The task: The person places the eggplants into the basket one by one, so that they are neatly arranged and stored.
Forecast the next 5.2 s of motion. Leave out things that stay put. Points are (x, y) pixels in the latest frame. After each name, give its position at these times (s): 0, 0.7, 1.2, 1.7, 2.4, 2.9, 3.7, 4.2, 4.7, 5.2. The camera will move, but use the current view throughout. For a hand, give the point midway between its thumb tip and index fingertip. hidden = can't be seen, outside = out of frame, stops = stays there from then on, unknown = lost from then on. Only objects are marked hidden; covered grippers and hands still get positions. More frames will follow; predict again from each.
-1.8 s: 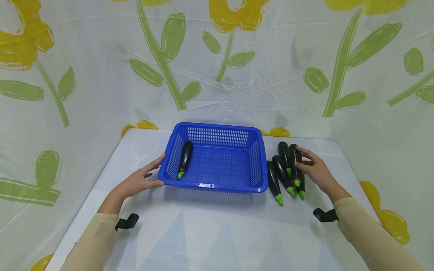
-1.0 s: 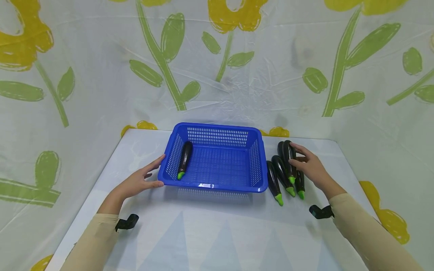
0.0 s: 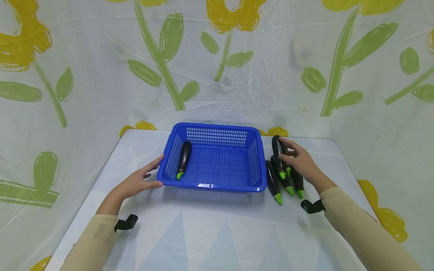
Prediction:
dark purple eggplant with green stem: (279, 155) (271, 153) (267, 152) (260, 151) (248, 152) (238, 151) (225, 149) (217, 146) (210, 144) (207, 143)
right hand: (279, 146) (271, 144) (265, 142) (258, 142) (245, 143) (235, 142) (221, 140) (212, 137) (206, 135) (202, 134)

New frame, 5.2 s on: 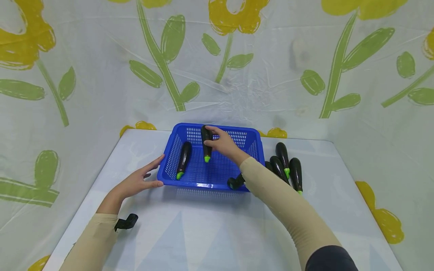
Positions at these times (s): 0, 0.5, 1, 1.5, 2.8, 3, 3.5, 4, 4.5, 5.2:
dark purple eggplant with green stem: (207, 143) (204, 144) (200, 147) (199, 150) (197, 156) (197, 156) stops
right hand: (203, 134) (200, 135) (196, 139) (194, 143) (193, 150) (193, 150) (193, 151) (193, 150) (194, 151) (196, 149)

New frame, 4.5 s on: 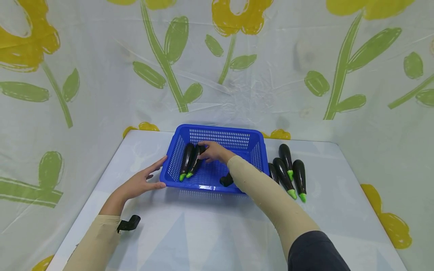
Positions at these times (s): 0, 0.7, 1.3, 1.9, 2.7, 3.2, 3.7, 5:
right hand: (196, 152) (199, 150) (205, 150) (212, 148) (223, 146) (232, 146) (238, 143) (257, 140)

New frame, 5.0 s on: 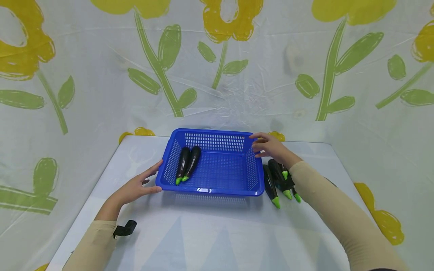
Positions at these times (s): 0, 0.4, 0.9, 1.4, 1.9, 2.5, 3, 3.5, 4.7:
dark purple eggplant with green stem: (294, 185) (294, 185) (294, 185) (294, 185) (294, 185) (294, 185) (300, 179) stops
right hand: (251, 142) (257, 142) (268, 146) (281, 153) (290, 157) (294, 164) (292, 168) (293, 168) (296, 161)

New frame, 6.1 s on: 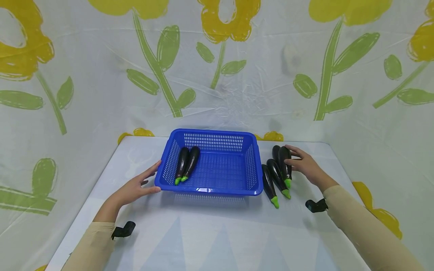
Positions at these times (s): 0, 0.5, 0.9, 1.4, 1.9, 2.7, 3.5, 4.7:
dark purple eggplant with green stem: (285, 166) (280, 162) (275, 161) (267, 159) (261, 158) (247, 156) (233, 155) (215, 152)
right hand: (284, 153) (278, 149) (274, 148) (267, 147) (259, 145) (244, 143) (230, 142) (213, 139)

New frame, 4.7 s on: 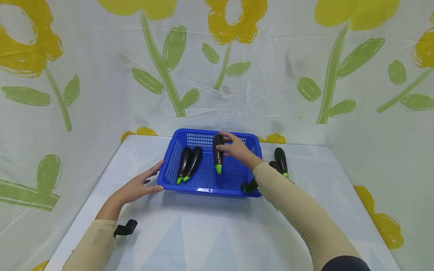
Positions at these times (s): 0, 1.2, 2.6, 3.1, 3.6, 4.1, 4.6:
dark purple eggplant with green stem: (218, 153) (209, 156) (206, 164) stops
right hand: (216, 140) (206, 144) (204, 154) (204, 155) (205, 154) (207, 153) (209, 151)

